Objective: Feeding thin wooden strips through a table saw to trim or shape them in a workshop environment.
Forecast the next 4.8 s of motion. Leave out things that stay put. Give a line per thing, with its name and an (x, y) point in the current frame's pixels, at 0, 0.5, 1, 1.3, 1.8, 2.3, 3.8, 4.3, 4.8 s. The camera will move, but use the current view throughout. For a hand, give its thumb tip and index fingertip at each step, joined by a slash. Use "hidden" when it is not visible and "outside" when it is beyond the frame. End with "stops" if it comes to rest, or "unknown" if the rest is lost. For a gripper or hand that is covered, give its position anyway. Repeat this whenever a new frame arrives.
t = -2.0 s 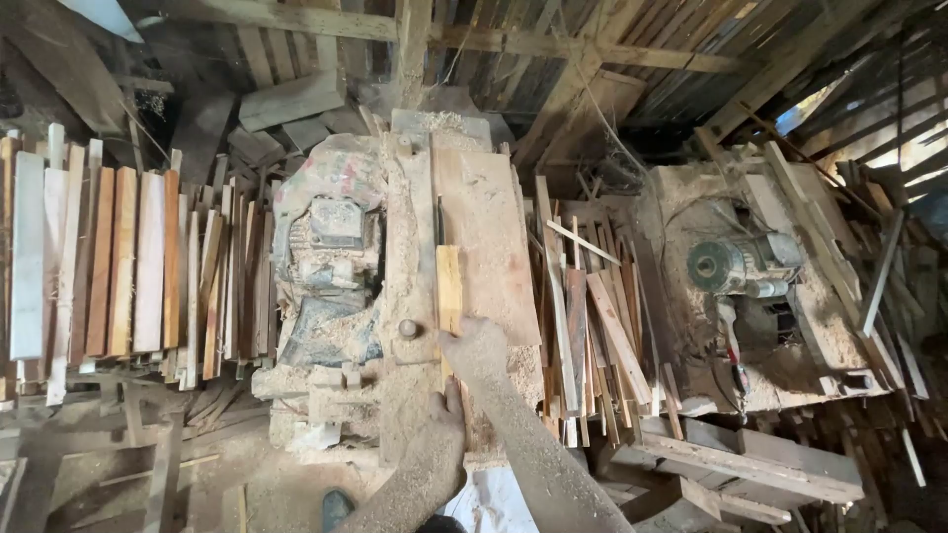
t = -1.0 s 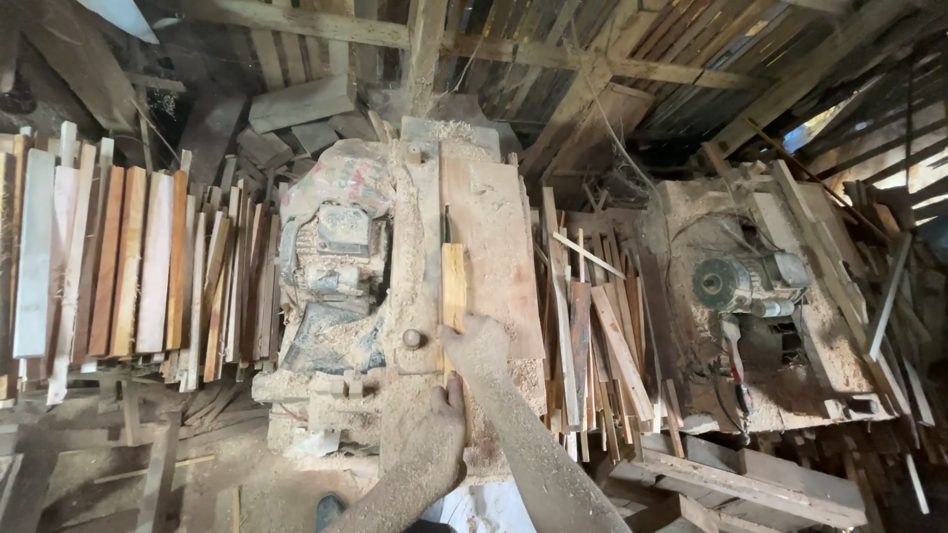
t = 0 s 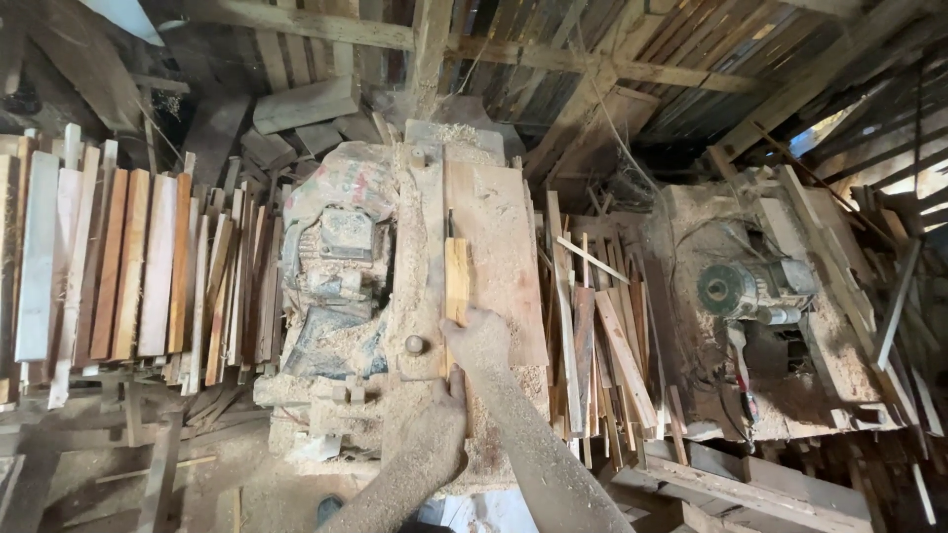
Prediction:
pale yellow wooden strip: (458, 321) (456, 321) (457, 316) (457, 313) (458, 307) (459, 301) (462, 288) (460, 284) (460, 277)
left hand: (444, 434)/(452, 369) (447, 432)/(456, 366) (458, 426)/(457, 358) (453, 427)/(452, 355) (447, 409)/(453, 347) (453, 405)/(452, 341) (462, 397)/(454, 329) (441, 382)/(452, 325) (445, 381)/(452, 313)
right hand: (446, 320)/(452, 337) (458, 332)/(473, 359) (459, 325)/(473, 352) (459, 321)/(475, 349) (461, 314)/(477, 342) (460, 308)/(480, 335) (460, 306)/(455, 330) (459, 300)/(450, 317) (454, 298)/(455, 298)

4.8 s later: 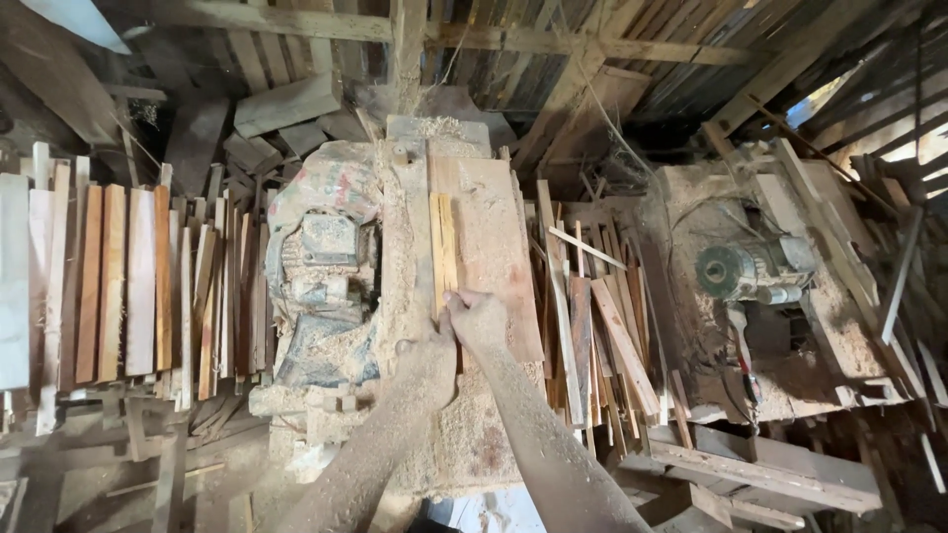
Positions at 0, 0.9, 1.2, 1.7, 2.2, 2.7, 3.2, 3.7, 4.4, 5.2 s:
pale yellow wooden strip: (446, 278) (536, 362) (537, 371) (225, 352) outside outside stops
thin pale wooden offcut: hidden (564, 355) (587, 329) (587, 329) (587, 329) (587, 329) (587, 329) (604, 340) (603, 329) (603, 329)
dark brown and orange wooden strip: hidden hidden hidden hidden hidden hidden hidden (562, 339) (570, 350) (658, 381)
left hand: (438, 384)/(442, 314) (531, 437)/(531, 397) (523, 455)/(530, 427) (243, 436)/(246, 404) (41, 358)/(10, 335) (155, 363)/(161, 343) (529, 401)/(520, 381) (551, 407)/(540, 392) (550, 405)/(538, 395) (599, 441)/(587, 438)
right hand: (443, 298)/(445, 298) (586, 354)/(584, 354) (536, 378)/(567, 408) (242, 380)/(267, 390) (9, 317)/(13, 300) (180, 349)/(189, 320) (555, 353)/(549, 343) (589, 357)/(598, 359) (544, 396)/(538, 397) (613, 365)/(589, 372)

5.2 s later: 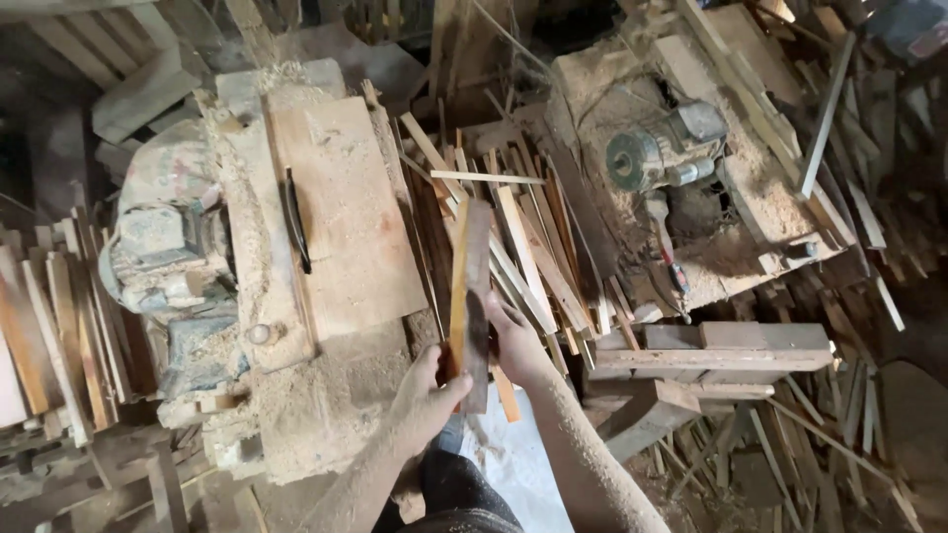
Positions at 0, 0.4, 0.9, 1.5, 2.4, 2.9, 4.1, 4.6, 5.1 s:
dark brown and orange wooden strip: (471, 305) (355, 336) (248, 417) (311, 354) (269, 340) (274, 331) (269, 300) (260, 282) (243, 270)
left hand: (472, 375)/(463, 374) (365, 375)/(405, 379) (332, 442)/(338, 440) (369, 362)/(361, 353) (338, 372)/(361, 397) (352, 398)/(355, 366) (340, 366)/(337, 343) (329, 360)/(329, 321) (332, 374)/(317, 302)
right hand: (488, 292)/(484, 303) (369, 308)/(371, 322) (294, 372)/(325, 359) (285, 354)/(305, 348) (296, 325)/(323, 340) (293, 319)/(312, 337) (286, 294)/(305, 306) (286, 275)/(306, 291) (299, 293)/(316, 287)

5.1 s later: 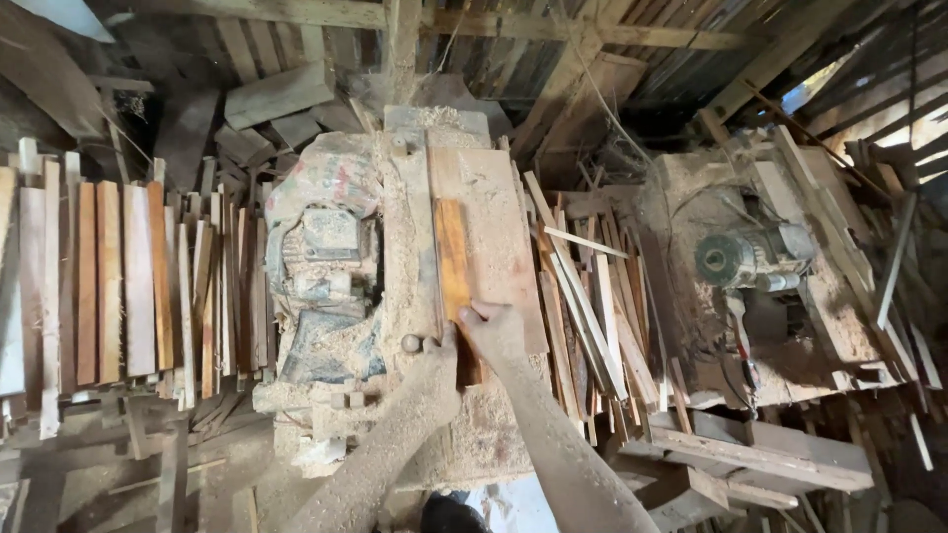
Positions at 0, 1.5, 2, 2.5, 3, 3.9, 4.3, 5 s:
dark brown and orange wooden strip: (456, 287) (463, 351) (522, 384) (465, 389) (462, 364) (461, 330) (458, 315) (456, 296)
left hand: (451, 393)/(448, 323) (451, 432)/(446, 450) (470, 421)/(471, 460) (490, 484)/(446, 433) (448, 460)/(451, 408) (454, 448)/(451, 371) (452, 423)/(450, 356) (449, 394)/(456, 338)
right hand: (455, 313)/(463, 310) (471, 377)/(485, 404) (488, 406)/(546, 329) (442, 387)/(475, 405) (441, 369)/(471, 382) (436, 326)/(469, 339) (435, 312)/(466, 324) (458, 307)/(466, 327)

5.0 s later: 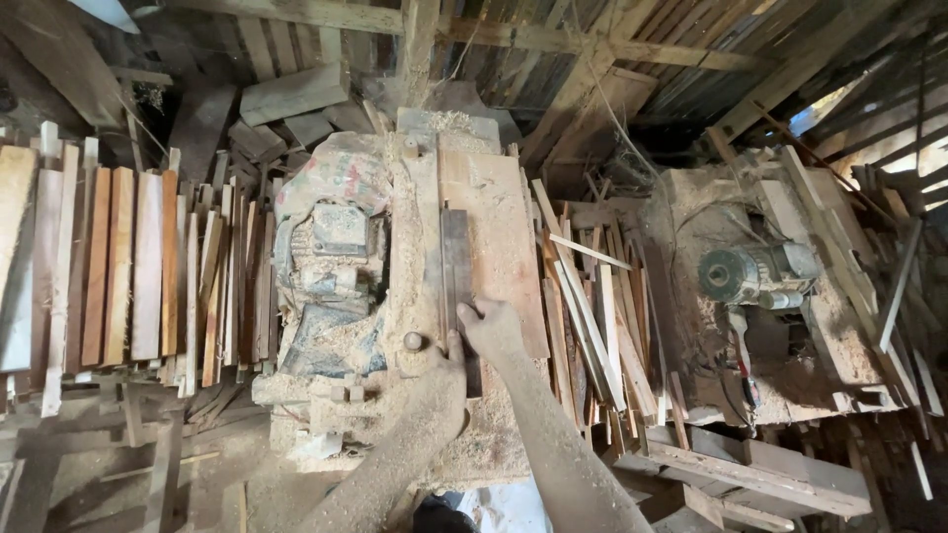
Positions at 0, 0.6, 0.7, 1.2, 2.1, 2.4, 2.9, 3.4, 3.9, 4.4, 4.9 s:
dark brown and orange wooden strip: (459, 298) (457, 281) (458, 328) (539, 350) (491, 380) (489, 387) (482, 393) (458, 386) (454, 362) (453, 341) (454, 326)
yellowish wooden offcut: hidden hidden hidden (516, 341) (524, 321) (528, 315) stops
left hand: (447, 395)/(457, 340) (450, 389)/(449, 322) (452, 444)/(456, 367) (518, 429)/(519, 391) (490, 414)/(500, 418) (496, 429)/(493, 430) (512, 446)/(465, 425) (487, 476)/(441, 409) (447, 451)/(449, 403) (441, 434)/(451, 388) (444, 417)/(451, 373)
right hand: (461, 308)/(468, 328) (448, 296)/(459, 311) (462, 342)/(463, 337) (533, 375)/(541, 385) (522, 349)/(523, 349) (476, 370)/(478, 364) (490, 371)/(484, 382) (442, 372)/(457, 386) (441, 352)/(458, 374) (441, 331)/(456, 351) (441, 318)/(456, 336)

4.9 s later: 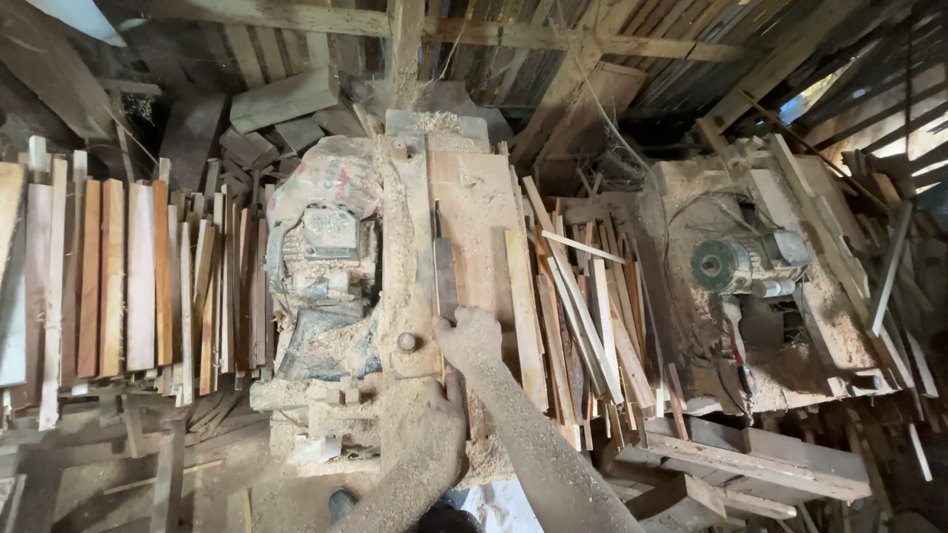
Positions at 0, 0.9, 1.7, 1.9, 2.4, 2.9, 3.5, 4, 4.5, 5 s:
dark brown and orange wooden strip: (449, 326) (446, 300) (446, 291) (446, 286) (445, 283) (443, 279) (445, 287) (498, 445) (465, 414) (451, 368)
left hand: (443, 417)/(448, 373) (443, 413)/(447, 344) (443, 384)/(444, 340) (441, 374)/(442, 356) (441, 371)/(444, 359) (448, 356)/(436, 346) (455, 392)/(446, 365) (437, 407)/(473, 372) (466, 438)/(470, 454) (441, 467)/(451, 416)
right hand: (436, 318)/(451, 335) (433, 292)/(448, 314) (427, 314)/(450, 325) (430, 309)/(450, 320) (434, 304)/(448, 313) (430, 305)/(452, 303) (425, 310)/(452, 309) (477, 448)/(496, 465) (450, 401)/(468, 420) (431, 352)/(461, 379)

